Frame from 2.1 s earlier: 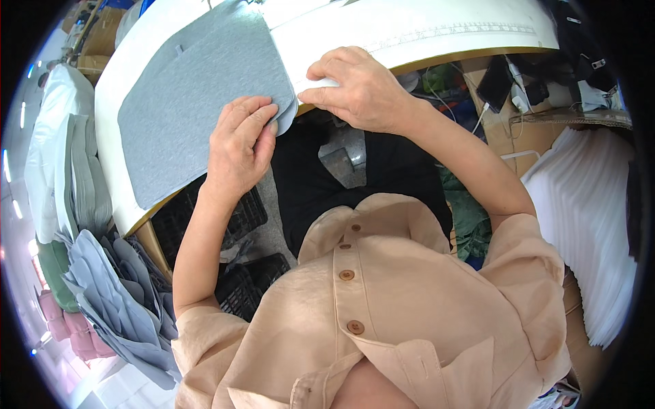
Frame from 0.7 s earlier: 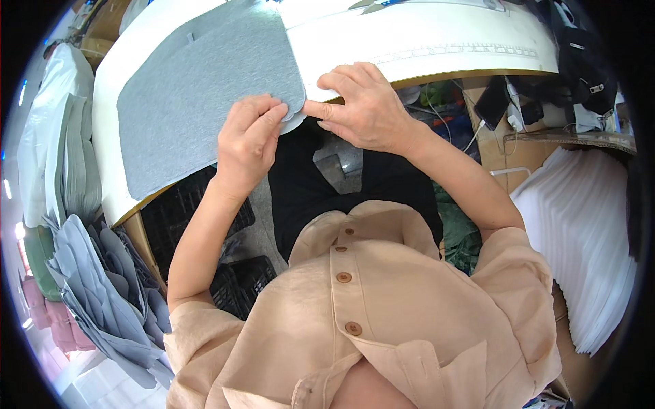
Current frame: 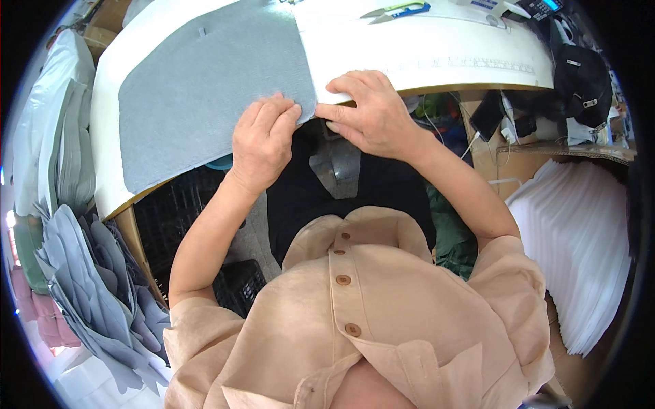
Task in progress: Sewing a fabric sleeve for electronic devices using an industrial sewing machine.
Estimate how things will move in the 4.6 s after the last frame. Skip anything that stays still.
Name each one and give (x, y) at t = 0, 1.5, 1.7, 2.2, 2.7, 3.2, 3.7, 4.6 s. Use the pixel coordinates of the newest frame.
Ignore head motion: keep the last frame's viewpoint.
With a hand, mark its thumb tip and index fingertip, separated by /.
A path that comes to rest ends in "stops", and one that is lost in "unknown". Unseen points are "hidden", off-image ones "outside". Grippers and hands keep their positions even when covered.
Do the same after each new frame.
gray fabric sleeve: (213, 90) (204, 83) (206, 83) (204, 89) (205, 90) (208, 86) (204, 69) (178, 38)
left hand: (291, 122)/(294, 109) (274, 109)/(273, 107) (278, 118)/(276, 113) (289, 126)/(289, 122) (298, 127)/(297, 125) (308, 106)/(306, 107) (291, 82)/(293, 76) (274, 25)/(274, 24)
right hand: (336, 121)/(322, 109) (276, 31)/(276, 33) (282, 32)/(284, 35) (295, 32)/(297, 33) (303, 30)/(296, 10) (302, 23)/(292, 12) (325, 55)/(309, 46) (300, 18)/(296, 18)

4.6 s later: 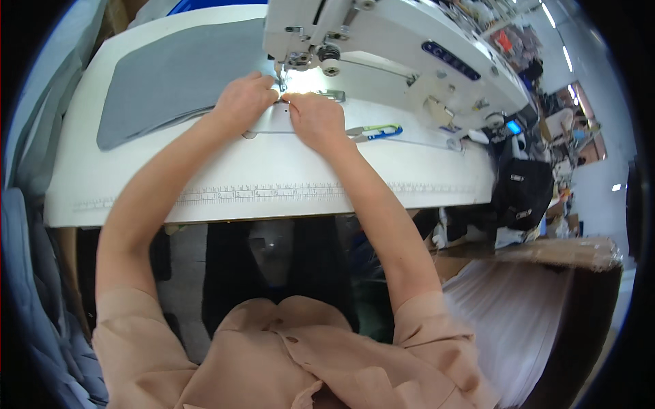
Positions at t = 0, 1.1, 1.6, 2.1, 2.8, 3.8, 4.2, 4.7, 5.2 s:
gray fabric sleeve: (184, 77) (177, 109) (177, 124) (181, 130) (201, 179) (219, 202) stops
left hand: (269, 106)/(270, 104) (268, 111)/(267, 97) (261, 97)/(258, 92) (257, 102)/(262, 96) (282, 113)/(282, 101) (227, 272)/(232, 253) (207, 264)/(215, 244) (210, 264)/(219, 249) (238, 287)/(243, 267)
right hand: (294, 108)/(291, 105) (288, 119)/(286, 113) (262, 136)/(265, 114) (255, 143)/(264, 129) (299, 121)/(291, 117) (304, 257)/(299, 249) (284, 273)/(284, 261) (273, 258)/(268, 249) (279, 216)/(266, 227)

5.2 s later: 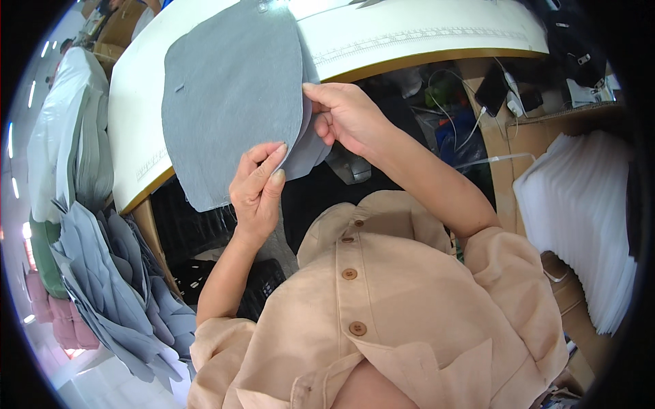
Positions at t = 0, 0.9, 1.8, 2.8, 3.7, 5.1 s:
gray fabric sleeve: (237, 97) (245, 99) (244, 100) (249, 106) (246, 99) (249, 106)
left hand: (283, 171)/(284, 148) (305, 168)/(310, 155) (322, 164)/(323, 148) (305, 158)/(317, 148) (318, 159)/(320, 153) (336, 162)/(338, 151)
right hand: (306, 90)/(300, 106) (320, 84)/(304, 91) (314, 113)/(306, 125) (327, 146)/(322, 145) (284, 76)/(286, 81) (322, 66)/(318, 36)

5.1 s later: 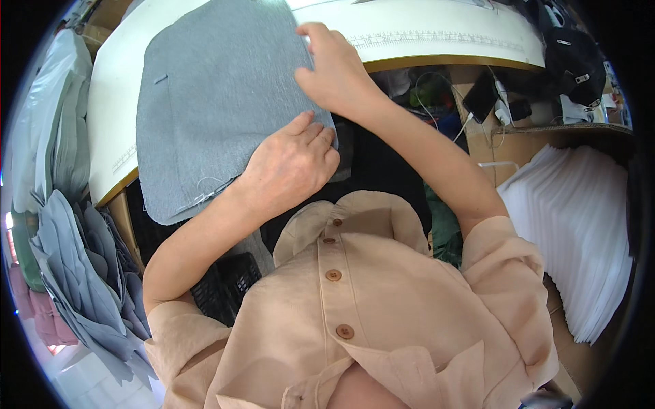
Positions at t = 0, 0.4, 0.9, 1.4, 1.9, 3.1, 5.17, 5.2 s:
gray fabric sleeve: (227, 100) (230, 104) (235, 104) (235, 101) (232, 103) (223, 95) (167, 15) (166, 16)
left hand: (315, 162)/(317, 151) (314, 161)/(316, 152) (310, 164)/(317, 148) (309, 166)/(319, 149) (307, 158)/(316, 146) (310, 166)/(315, 148) (238, 8)/(245, 1) (225, 11)/(230, 6)
right hand: (307, 60)/(306, 29) (324, 140)/(316, 123) (329, 140)/(319, 138) (338, 129)/(321, 137) (329, 135)/(321, 140) (314, 107)/(306, 114) (263, 5)/(265, 1) (257, 9)/(256, 7)

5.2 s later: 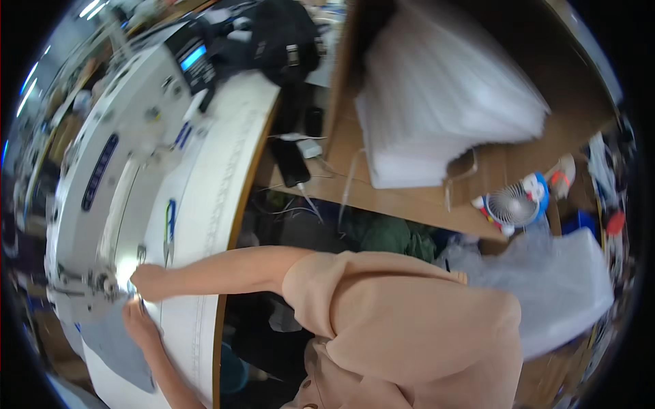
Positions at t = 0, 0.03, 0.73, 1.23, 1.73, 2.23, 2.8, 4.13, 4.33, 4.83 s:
gray fabric sleeve: (115, 343) (115, 344) (111, 312) (121, 312) (110, 315) (111, 319) (112, 335) (112, 347) (115, 343) (117, 339)
white foam padding sheet: hidden hidden hidden (496, 16) (409, 69) (235, 357) (214, 342) (196, 354) (190, 354) (175, 353)
left hand: (141, 300)/(138, 291) (137, 307)/(135, 301) (147, 333)/(123, 323) (144, 332)/(130, 319) (131, 341)/(115, 330) (125, 347)/(119, 347) (132, 362)/(125, 360) (164, 378)/(148, 372) (171, 376)/(153, 369) (158, 378)/(144, 373)
right hand: (150, 287)/(147, 281) (151, 294)/(149, 292) (407, 45)/(403, 15) (513, 19)/(513, 16) unknown

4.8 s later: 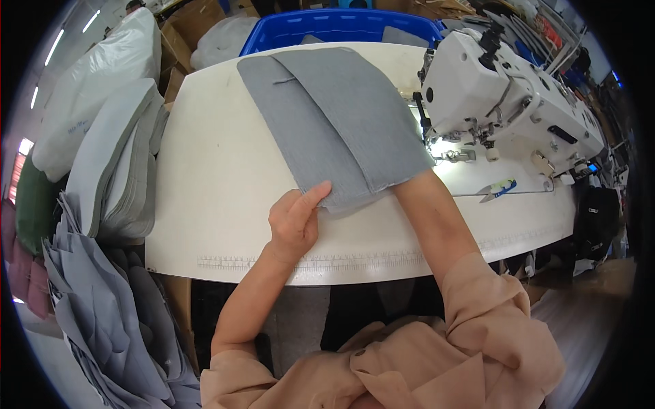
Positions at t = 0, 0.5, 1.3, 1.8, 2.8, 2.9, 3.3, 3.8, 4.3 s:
gray fabric sleeve: (336, 125) (350, 140) (335, 127) (359, 127) (338, 116) (338, 118) (319, 156) (332, 209) (387, 223)
left hand: (312, 200)/(326, 183) (324, 205)/(341, 189) (288, 180)/(294, 173) (352, 164)/(355, 148) (398, 170)/(410, 164) (398, 168)/(409, 162) (411, 173)/(412, 158) (425, 181)/(419, 164) (406, 190)/(408, 168)
right hand: (331, 130)/(333, 125) (328, 197)/(330, 191) (307, 197)/(314, 182) (302, 198)/(294, 178) (423, 175)/(420, 164) (424, 172)/(421, 164) (433, 170)/(429, 163) (440, 163)/(438, 157) (413, 265)/(421, 226)

